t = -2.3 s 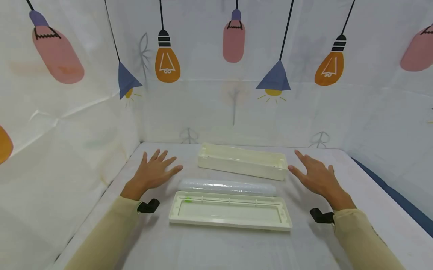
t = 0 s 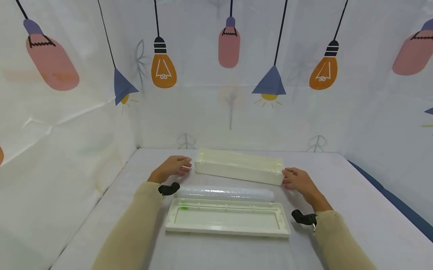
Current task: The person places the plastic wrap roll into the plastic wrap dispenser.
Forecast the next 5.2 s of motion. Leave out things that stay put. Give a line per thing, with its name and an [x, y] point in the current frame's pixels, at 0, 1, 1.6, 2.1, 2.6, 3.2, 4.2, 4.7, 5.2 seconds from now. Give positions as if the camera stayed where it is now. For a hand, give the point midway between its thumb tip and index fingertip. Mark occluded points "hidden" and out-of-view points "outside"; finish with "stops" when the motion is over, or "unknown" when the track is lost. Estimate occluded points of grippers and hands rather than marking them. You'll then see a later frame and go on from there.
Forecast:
cream plastic dispenser box: [239, 167] [239, 166] [239, 166] [239, 166] [239, 166] [235, 166] [230, 169] [228, 171] [226, 173]
left hand: [190, 161] [197, 158] [196, 159] [197, 159] [195, 157] [191, 158] [185, 163] [182, 166] [180, 168]
right hand: [286, 172] [285, 169] [284, 170] [283, 170] [283, 169] [280, 167] [276, 169] [274, 171] [271, 172]

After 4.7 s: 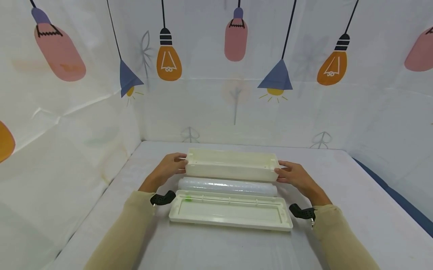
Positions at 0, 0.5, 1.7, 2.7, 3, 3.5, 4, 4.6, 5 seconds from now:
left hand: [186, 160] [184, 162] [181, 169] [179, 178] [181, 180] [182, 181] [183, 182] [184, 183] [183, 180]
right hand: [278, 167] [275, 168] [280, 171] [278, 183] [275, 185] [274, 188] [272, 190] [274, 188] [275, 185]

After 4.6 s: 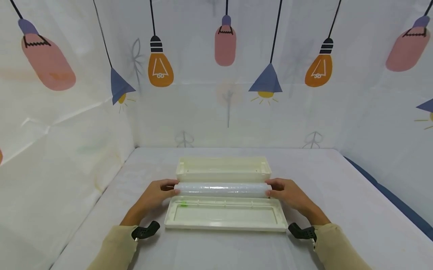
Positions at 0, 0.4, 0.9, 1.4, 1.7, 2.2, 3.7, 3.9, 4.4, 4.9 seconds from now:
plastic wrap roll: [223, 190] [223, 186] [222, 182] [222, 180] [222, 179] [222, 175] [223, 160] stops
left hand: [178, 188] [177, 185] [177, 181] [176, 179] [176, 177] [176, 173] [179, 157] [180, 157] stops
right hand: [267, 189] [268, 186] [268, 183] [269, 180] [269, 178] [270, 174] [269, 159] stops

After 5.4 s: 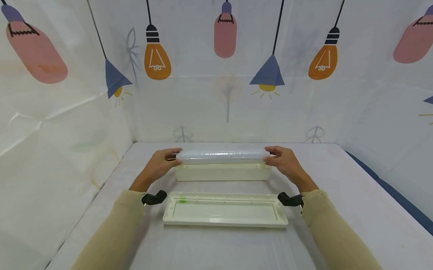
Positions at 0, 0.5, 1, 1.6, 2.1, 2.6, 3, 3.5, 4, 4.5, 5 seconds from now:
left hand: [181, 156] [180, 158] [180, 160] [182, 161] [181, 160] [181, 160] [181, 161] [182, 162] [181, 163] [181, 162] [175, 165]
right hand: [266, 154] [267, 155] [266, 155] [265, 155] [265, 156] [264, 157] [265, 157] [264, 158] [265, 158] [268, 158] [277, 166]

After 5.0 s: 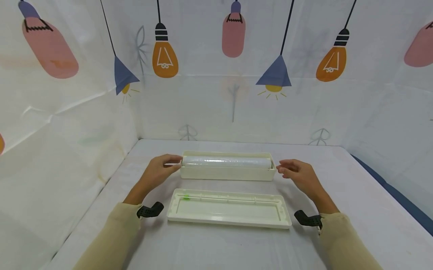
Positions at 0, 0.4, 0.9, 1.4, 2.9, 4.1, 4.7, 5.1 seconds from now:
cream dispenser lid with green label: [229, 208] [229, 208] [229, 208] [229, 208] [230, 203] [233, 194] [234, 185] [235, 180]
left hand: [180, 163] [179, 170] [180, 182] [183, 190] [183, 179] [180, 178] [182, 174] [183, 170]
right hand: [282, 167] [281, 178] [278, 189] [278, 198] [281, 199] [286, 186] [290, 175] [290, 172]

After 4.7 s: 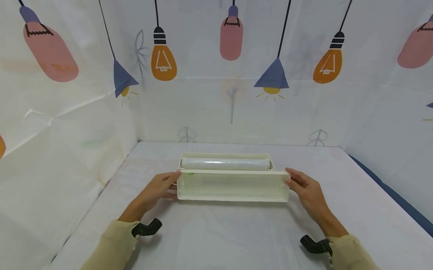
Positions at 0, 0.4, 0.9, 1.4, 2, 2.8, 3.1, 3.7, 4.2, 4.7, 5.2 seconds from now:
cream dispenser lid with green label: [233, 186] [233, 181] [233, 174] [235, 168] [234, 160] [232, 154] [232, 152] [231, 155] [229, 154] [227, 156] [227, 157]
left hand: [181, 175] [181, 172] [181, 165] [183, 159] [181, 154] [178, 149] [180, 147] [184, 151] [183, 155] [182, 160] [181, 162]
right hand: [288, 176] [287, 173] [290, 168] [292, 163] [290, 157] [289, 154] [287, 153] [284, 156] [278, 159] [275, 163] [273, 165]

